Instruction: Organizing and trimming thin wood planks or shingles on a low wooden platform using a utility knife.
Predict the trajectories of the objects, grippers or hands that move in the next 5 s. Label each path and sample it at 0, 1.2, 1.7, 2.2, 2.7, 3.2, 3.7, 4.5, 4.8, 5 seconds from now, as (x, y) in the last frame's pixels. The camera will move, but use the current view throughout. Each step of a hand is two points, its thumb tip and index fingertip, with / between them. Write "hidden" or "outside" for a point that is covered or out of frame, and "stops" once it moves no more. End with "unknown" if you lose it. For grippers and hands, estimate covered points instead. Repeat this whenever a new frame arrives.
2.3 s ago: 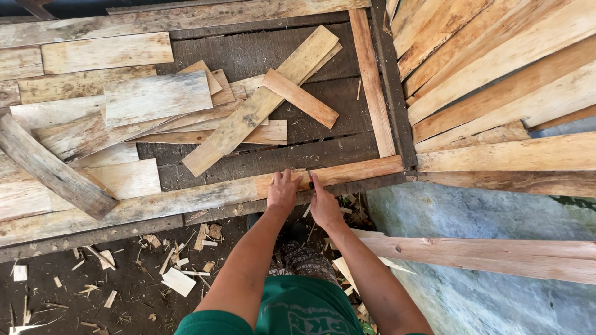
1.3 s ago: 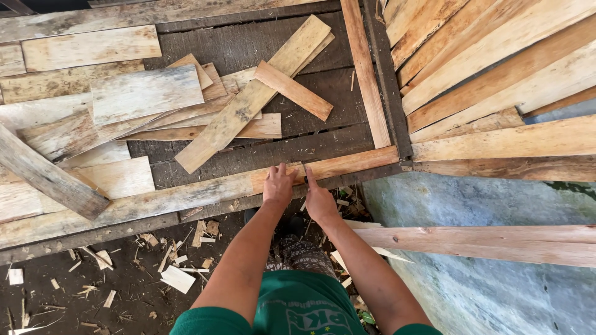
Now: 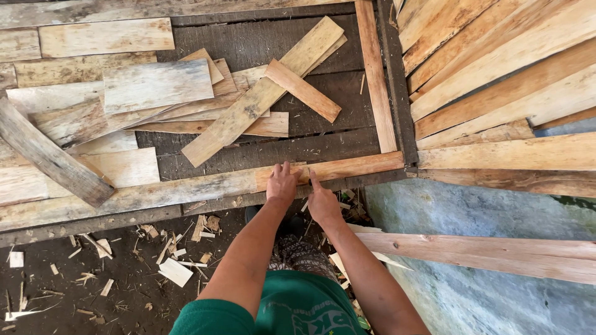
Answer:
red utility knife: (310, 178) (313, 186) (314, 188) (316, 189) (313, 175) (313, 174) (316, 185) (317, 183) (313, 177) (313, 176)
right hand: (311, 195)/(315, 169) (314, 201)/(316, 176) (317, 200)/(316, 178) (322, 201)/(319, 178) (317, 187)/(318, 164) (316, 188)/(317, 164) (318, 197)/(318, 175) (321, 195)/(321, 174) (316, 191)/(317, 167) (316, 189)/(317, 166)

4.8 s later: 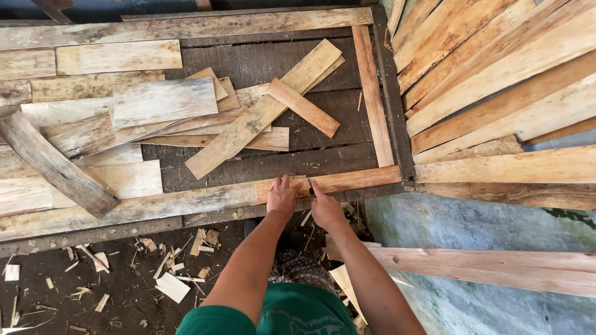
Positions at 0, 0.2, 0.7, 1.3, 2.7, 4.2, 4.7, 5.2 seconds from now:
red utility knife: (311, 188) (311, 187) (311, 186) (313, 195) (314, 187) (332, 181) stops
long pale weathered wood strip: (151, 207) (151, 207) (152, 208) (154, 207) (154, 205) (157, 204) (161, 205) (163, 207)
left hand: (290, 198)/(301, 182) (290, 197)/(301, 182) (290, 198)/(302, 182) (293, 196)/(302, 181) (291, 196)/(302, 181) (294, 196)/(304, 182) (281, 190)/(266, 173) (300, 175)/(294, 169)
right hand: (314, 202)/(316, 178) (314, 199)/(315, 177) (313, 199)/(315, 177) (316, 208)/(316, 187) (316, 199)/(318, 176) (332, 191)/(334, 191) (330, 183)/(336, 185) (330, 185)/(336, 186)

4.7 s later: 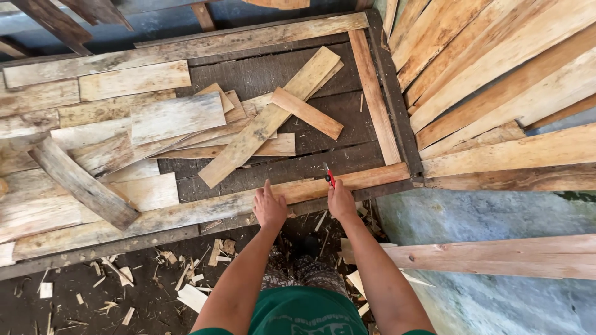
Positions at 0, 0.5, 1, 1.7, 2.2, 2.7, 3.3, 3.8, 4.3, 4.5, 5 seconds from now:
left hand: (281, 197)/(266, 181) (299, 181)/(293, 175) (291, 191)/(291, 193) (307, 210)/(312, 193) (303, 212)/(312, 194) (302, 202)/(310, 186) (309, 192)/(305, 180) stops
right hand: (330, 187)/(336, 188) (330, 189)/(336, 189) (331, 188)/(336, 187) (327, 190)/(331, 190) (326, 191)/(329, 190) (325, 191)/(328, 191) (325, 191)/(327, 189) (314, 195)/(329, 187) (309, 200)/(328, 188) stops

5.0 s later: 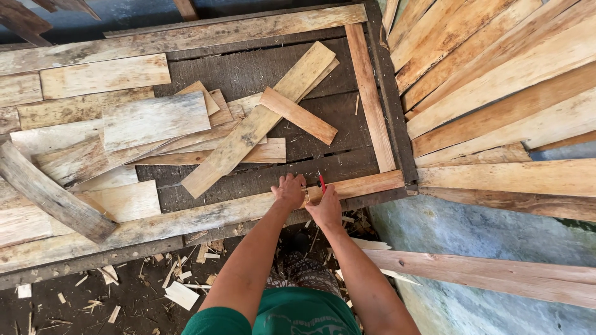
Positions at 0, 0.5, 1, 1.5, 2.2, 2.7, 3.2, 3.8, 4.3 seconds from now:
red utility knife: (322, 182) (322, 182) (321, 181) (324, 181) (322, 192) (312, 196) (310, 198) (310, 202) (314, 206)
left hand: (301, 195)/(303, 184) (299, 193)/(302, 184) (305, 194)/(306, 187) (304, 195)/(306, 185) (302, 199)/(306, 189) (298, 201)/(306, 193) (298, 208)/(305, 188) stops
right hand: (306, 203)/(325, 190) (307, 203)/(326, 190) (308, 202)/(324, 191) (307, 202)/(325, 190) (323, 205)/(327, 189) (316, 213)/(318, 187) (312, 215)/(316, 189) (313, 219)/(315, 194) (317, 219)/(317, 198)

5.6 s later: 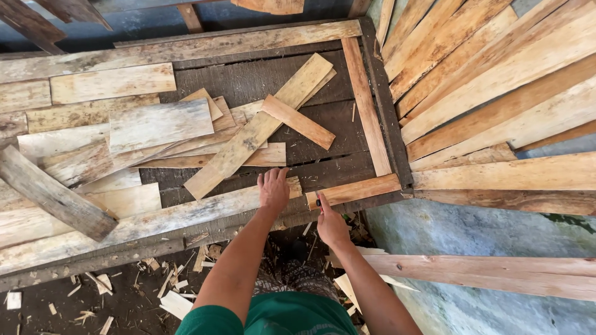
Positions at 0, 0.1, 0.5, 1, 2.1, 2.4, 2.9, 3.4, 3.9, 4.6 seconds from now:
red utility knife: (319, 202) (316, 199) (305, 190) (303, 192) (301, 197) stops
left hand: (287, 184)/(286, 168) (291, 190)/(293, 177) (285, 202)/(294, 184) (285, 202)/(295, 184) (285, 204)/(292, 186) (287, 208)/(294, 189) (286, 208)/(295, 191) stops
right hand: (321, 214)/(324, 191) (318, 212)/(321, 189) (306, 205)/(307, 181) (304, 205)/(306, 181) (304, 215)/(303, 190) (304, 219)/(305, 194) (305, 221)/(305, 196) (308, 220)/(310, 195) (306, 208)/(308, 183) (306, 215)/(307, 190)

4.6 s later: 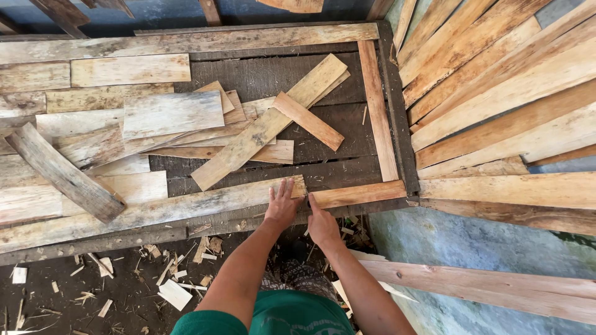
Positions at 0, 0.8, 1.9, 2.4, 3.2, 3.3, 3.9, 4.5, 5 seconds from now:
red utility knife: (310, 199) (310, 196) (335, 188) (341, 191) (341, 191) (341, 191) (336, 187) (321, 193) (319, 193)
left hand: (295, 207)/(304, 196) (295, 208)/(304, 198) (291, 202)/(293, 176) (290, 207)/(291, 184) (290, 194)/(291, 190) (290, 193)/(291, 189) (283, 214)/(283, 190) (272, 208)/(273, 190) (273, 193)/(275, 193)
right hand: (311, 217)/(314, 193) (309, 211)/(314, 187) (337, 198)/(342, 191) (308, 188)/(306, 180) (313, 212)/(312, 205) (311, 210)/(313, 205) (337, 199)/(345, 184) (322, 204)/(328, 193) (321, 204)/(327, 194)

